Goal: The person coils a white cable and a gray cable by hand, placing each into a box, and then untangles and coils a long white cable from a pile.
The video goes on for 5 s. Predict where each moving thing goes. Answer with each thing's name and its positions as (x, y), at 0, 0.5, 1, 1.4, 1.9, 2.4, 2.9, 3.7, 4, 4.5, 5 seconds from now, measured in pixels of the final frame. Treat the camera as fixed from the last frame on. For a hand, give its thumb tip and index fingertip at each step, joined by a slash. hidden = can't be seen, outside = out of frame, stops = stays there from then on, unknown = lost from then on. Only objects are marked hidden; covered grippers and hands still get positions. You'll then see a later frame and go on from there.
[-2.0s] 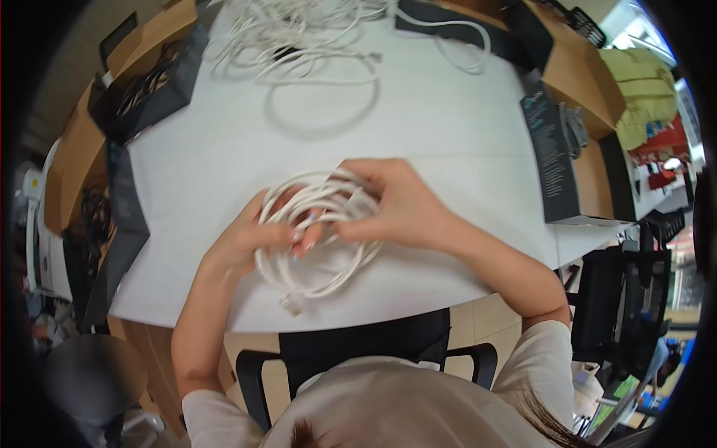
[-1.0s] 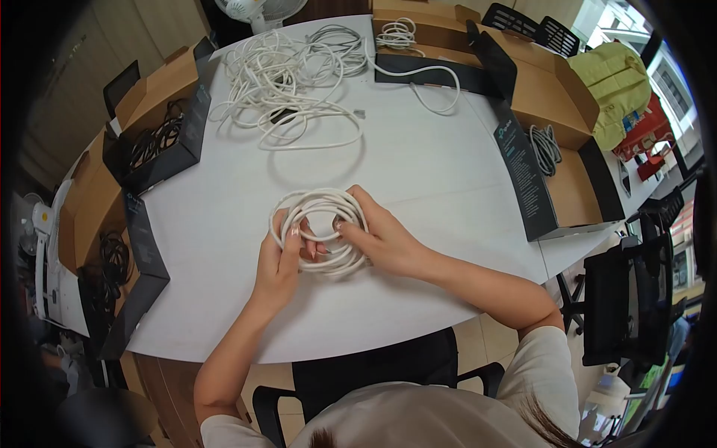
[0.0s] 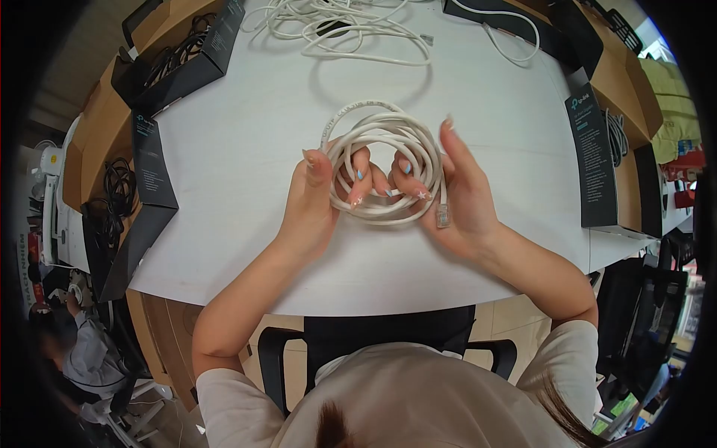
thick white coiled cable: (382, 165) (393, 186) (375, 169) (366, 167) (386, 175) outside outside hidden hidden hidden hidden
thin loose white cable: (513, 20) (513, 20) (513, 20) (513, 20) (513, 20) (513, 20) (513, 20) (480, 7) (503, 23) (506, 8) (510, 19)
left hand: (291, 141)/(357, 181) (340, 139)/(355, 199) (314, 129)/(360, 164) (312, 123)/(355, 130) (322, 128)/(346, 110) (330, 131)/(356, 129) (342, 138)/(366, 137) (357, 145)/(372, 143) (360, 148)/(374, 146) (363, 151)/(377, 149) (364, 152)/(377, 148)
right hand: (448, 117)/(407, 170) (448, 125)/(445, 199) (453, 111)/(408, 173) (429, 118)/(381, 144) (405, 151)/(395, 133) outside (493, 3)/(504, 8) outside outside outside outside

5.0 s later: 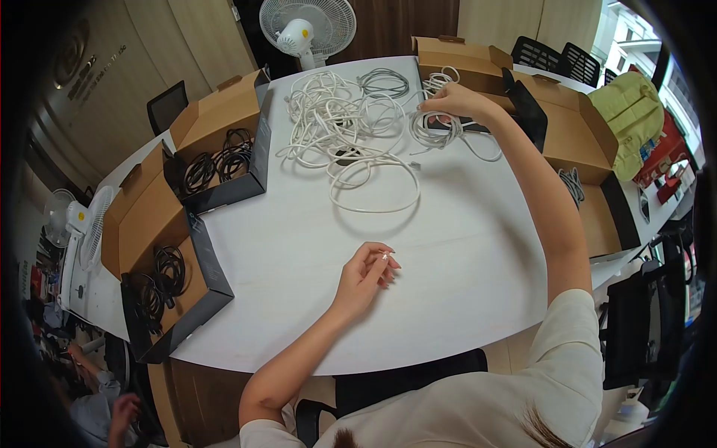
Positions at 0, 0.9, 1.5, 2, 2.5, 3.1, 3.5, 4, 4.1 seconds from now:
small white coiled cable: (436, 128) (381, 241) (477, 76) (481, 97) (469, 95) stops
gray network cable: (383, 83) (383, 83) (383, 83) (383, 83) (383, 83) (382, 83) (385, 72) (384, 185) (370, 217)
left hand: (385, 257)/(392, 253) (367, 246)/(370, 236) (392, 270)/(398, 260) (392, 268)/(399, 264) (393, 268)/(400, 265) (394, 269)/(400, 267) (395, 269)/(401, 267) (373, 275)/(351, 211) (362, 275)/(344, 217)
right hand: (423, 110)/(436, 120) (411, 250)/(403, 231) (486, 80)/(489, 80) (485, 95)/(491, 97) (478, 83)/(482, 88) (391, 93)/(391, 89) (390, 76)/(394, 76) (414, 207)/(405, 196) (404, 243)/(396, 232)

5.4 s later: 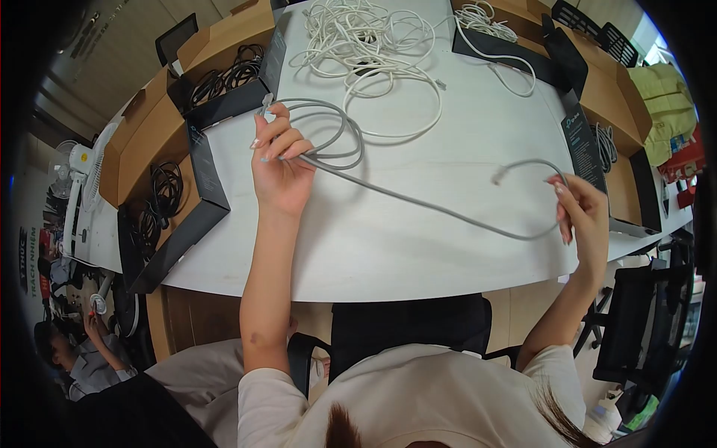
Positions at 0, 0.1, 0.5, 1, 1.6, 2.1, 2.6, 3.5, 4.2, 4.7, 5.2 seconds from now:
gray network cable: (327, 140) (311, 143) (359, 190) (447, 260) (355, 209) (444, 228) (484, 257) (444, 256) (432, 268) (389, 236) (503, 319)
left hand: (256, 114)/(266, 109) (250, 115)/(258, 113) (317, 284)/(376, 272) (458, 241)/(448, 175) (253, 221)/(292, 216) (430, 296)/(452, 290) (347, 260)/(501, 269) (416, 317)/(448, 291) (411, 329)/(427, 296) (336, 318)/(328, 303) (421, 373)/(448, 353)
right hand: (559, 185)/(550, 183) (581, 203)/(572, 198) (623, 207)/(616, 192) (662, 169)/(656, 143) (534, 192)/(510, 191) (454, 181)/(441, 186) (476, 163)/(447, 248) (484, 278)/(469, 260) (602, 177)/(601, 170) (443, 274)/(429, 245) (620, 180)/(624, 172)

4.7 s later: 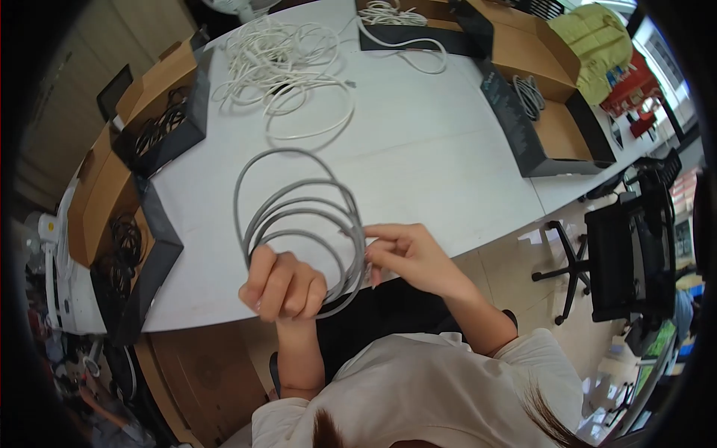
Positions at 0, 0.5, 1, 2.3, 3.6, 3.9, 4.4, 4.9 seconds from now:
gray network cable: (303, 230) (430, 279) (230, 255) (341, 264) (347, 271) (345, 267) (387, 231) (361, 252)
left hand: (259, 307)/(249, 294) (367, 353)/(387, 328) (247, 268)/(190, 213) (351, 334)/(382, 274) (325, 258)/(380, 246) (310, 230)/(375, 229) (338, 267)/(388, 233) (349, 294)/(373, 278)
right hand: (366, 254)/(348, 231) (532, 114)/(533, 104) (415, 246)/(399, 231) (398, 199)/(388, 194) (367, 244)/(357, 237) (360, 253)/(341, 225) (415, 193)/(392, 162) (372, 231)/(345, 215)

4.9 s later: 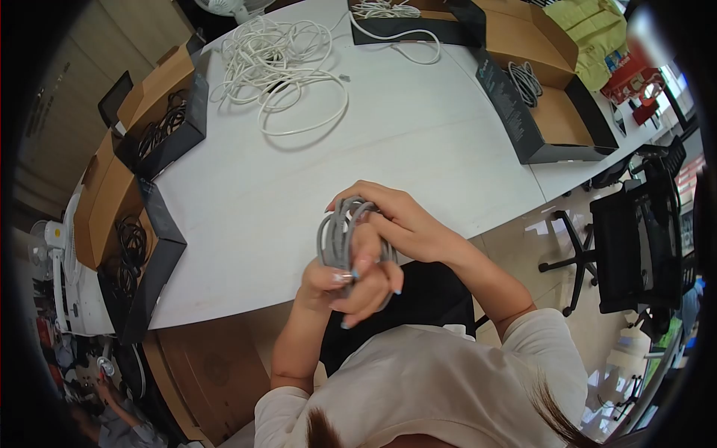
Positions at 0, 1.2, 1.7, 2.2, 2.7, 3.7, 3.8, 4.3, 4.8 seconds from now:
gray network cable: (351, 241) (567, 118) (549, 127) (545, 121) stops
long tangled white cable: (286, 81) (286, 81) (286, 81) (286, 81) (286, 81) (282, 77) (278, 74) (288, 66) (292, 69)
thin loose white cable: (413, 35) (413, 35) (413, 35) (413, 35) (413, 35) (413, 39) (415, 39) (447, 62) (477, 89)
left hand: (337, 282)/(359, 265) (409, 237)/(416, 220) (408, 237)/(417, 220) (408, 240)/(417, 220) (406, 242)/(415, 220) (404, 248)/(413, 228) (404, 250)/(413, 231) (332, 211)/(323, 186) (222, 244)/(226, 248)
right hand: (364, 220)/(336, 206) (572, 107)/(569, 113) (542, 109)/(547, 100) (554, 147)/(559, 133) (551, 141)/(557, 117) (305, 32)/(312, 29) (307, 25)/(312, 26) outside/(327, 12) (377, 11)/(368, 19)

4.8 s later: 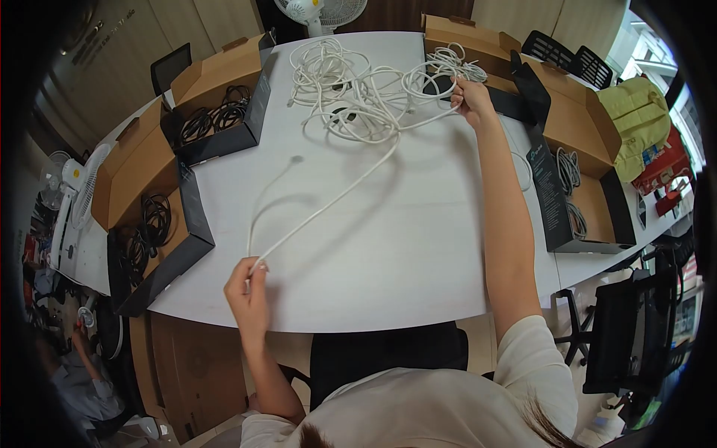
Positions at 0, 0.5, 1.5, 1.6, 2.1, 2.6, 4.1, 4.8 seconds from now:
long tangled white cable: (370, 112) (363, 118) (331, 154) (336, 156) (326, 128) (324, 123) (375, 127) (353, 140)
thin loose white cable: (524, 168) (526, 168) (472, 157) (469, 159) (487, 152) (525, 168) (508, 162) (497, 145)
left hand: (262, 266)/(264, 270) (251, 267)/(252, 269) (297, 204)/(290, 186) (309, 176)/(300, 169) (232, 150)/(241, 153) (152, 178)/(162, 186) (273, 142)/(288, 115) (241, 159)/(250, 136)
right hand: (458, 74)/(447, 79) (448, 88)/(444, 98) (385, 134)/(402, 133) (376, 142)/(397, 144) (461, 43)/(455, 64) (460, 72)/(456, 86) (552, 58)/(530, 68) (554, 53)/(533, 58)

